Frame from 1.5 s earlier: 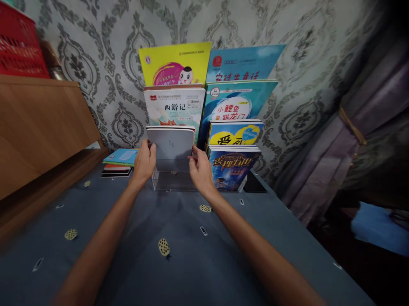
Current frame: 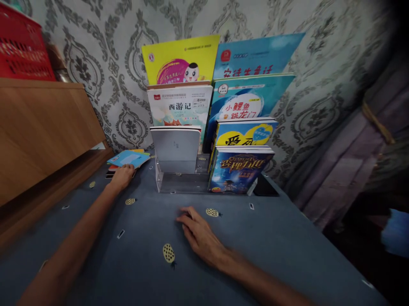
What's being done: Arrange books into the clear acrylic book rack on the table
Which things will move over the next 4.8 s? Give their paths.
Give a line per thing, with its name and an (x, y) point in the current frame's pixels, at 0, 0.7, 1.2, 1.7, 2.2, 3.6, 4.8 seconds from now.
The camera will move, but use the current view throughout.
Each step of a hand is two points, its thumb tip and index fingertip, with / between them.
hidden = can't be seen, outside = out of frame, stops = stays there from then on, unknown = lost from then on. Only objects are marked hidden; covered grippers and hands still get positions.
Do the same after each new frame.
light blue paperback with a girl on the cover: (129, 159) (125, 181) (126, 196) (126, 211) (143, 245) (180, 260) (183, 259)
left hand: (132, 171)/(132, 170) (114, 206)/(120, 198) (118, 185)/(116, 178) (124, 193)/(125, 186) (143, 216)/(145, 202) outside/(175, 287) (169, 266)/(180, 248)
right hand: (185, 226)/(174, 222) (184, 226)/(174, 225) (183, 226)/(174, 226) (183, 227)/(174, 226) (176, 241)/(167, 237) (194, 279)/(187, 247) outside/(191, 276)

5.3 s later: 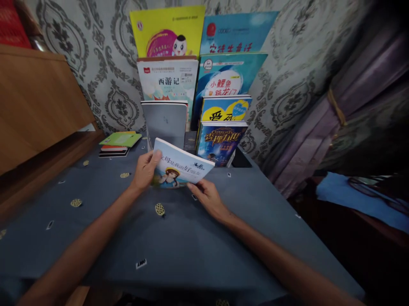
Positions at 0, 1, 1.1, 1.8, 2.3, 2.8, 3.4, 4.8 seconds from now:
light blue paperback with a girl on the cover: (177, 168) (162, 208) (161, 207) (161, 201) (162, 201) (160, 203) (159, 206) (162, 193)
left hand: (162, 151)/(163, 162) (171, 177)/(175, 176) (172, 180)/(177, 176) (187, 213)/(186, 204) (185, 208)/(184, 206) (185, 212)/(185, 206) (173, 187)/(177, 179) (188, 198)/(183, 196)
right hand: (188, 183)/(182, 180) (189, 192)/(186, 190) (190, 191)/(185, 189) (191, 189)/(183, 185) (192, 187)/(185, 187) (193, 196)/(186, 195) (196, 205)/(188, 203) (200, 187)/(192, 185)

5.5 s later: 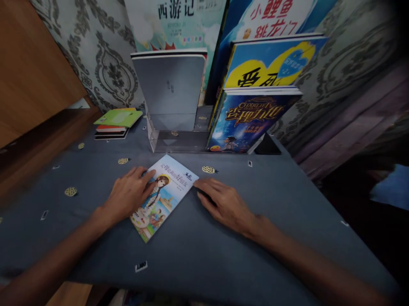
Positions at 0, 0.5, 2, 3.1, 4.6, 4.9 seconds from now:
light blue paperback with a girl on the cover: (162, 194) (160, 185) (161, 179) (161, 180) (156, 184) (156, 185)
left hand: (154, 182)/(155, 173) (153, 176)/(147, 173) (176, 211)/(176, 198) (173, 211)/(174, 199) (174, 204)/(185, 194) (168, 202)/(179, 192)
right hand: (200, 193)/(190, 187) (184, 175)/(177, 166) (186, 195)/(172, 191) (185, 217)/(171, 214) (183, 212)/(172, 215) (183, 211)/(172, 212)

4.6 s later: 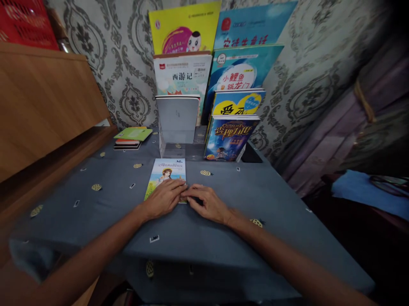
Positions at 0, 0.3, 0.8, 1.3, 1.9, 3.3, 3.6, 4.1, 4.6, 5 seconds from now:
left hand: (180, 195)/(189, 188) (176, 193)/(184, 186) (156, 176)/(158, 168) (155, 176)/(158, 169) (155, 176)/(158, 169) (174, 169)/(177, 164) (184, 168)/(188, 162) (186, 178)/(192, 175) (179, 192)/(186, 182) (156, 185)/(160, 174)

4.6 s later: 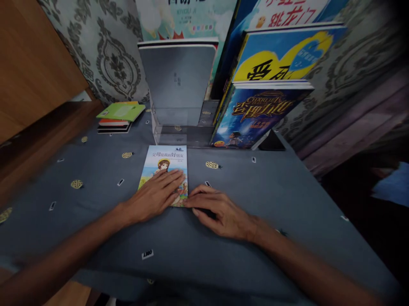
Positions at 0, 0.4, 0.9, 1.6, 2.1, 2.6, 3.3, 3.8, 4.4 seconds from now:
left hand: (177, 193)/(187, 179) (147, 184)/(153, 168) (147, 181)/(149, 167) (147, 179)/(150, 166) (147, 179)/(150, 166) (146, 178)/(149, 166) (157, 166)/(157, 158) (156, 164)/(158, 156) (149, 159)/(151, 151)
right hand: (194, 210)/(179, 208) (194, 211)/(179, 208) (193, 211)/(178, 210) (192, 212)/(178, 210) (192, 213)/(178, 211) (190, 211)/(178, 211) (169, 168)/(165, 157) (169, 184)/(173, 157) (165, 200)/(165, 167)

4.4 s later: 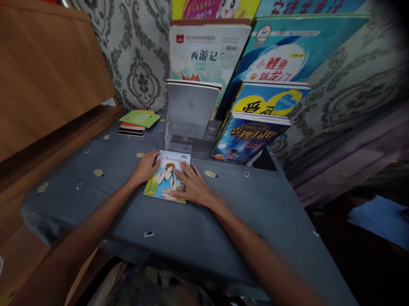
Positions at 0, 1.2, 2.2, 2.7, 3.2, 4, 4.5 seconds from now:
light blue paperback with a girl on the cover: (169, 175) (171, 175) (167, 176) (166, 187) stops
right hand: (169, 195)/(172, 169) (176, 181)/(180, 164) (184, 170)/(180, 168) (191, 175)/(189, 166) (199, 177)/(196, 177) (201, 174)/(196, 178) (196, 180)/(194, 179)

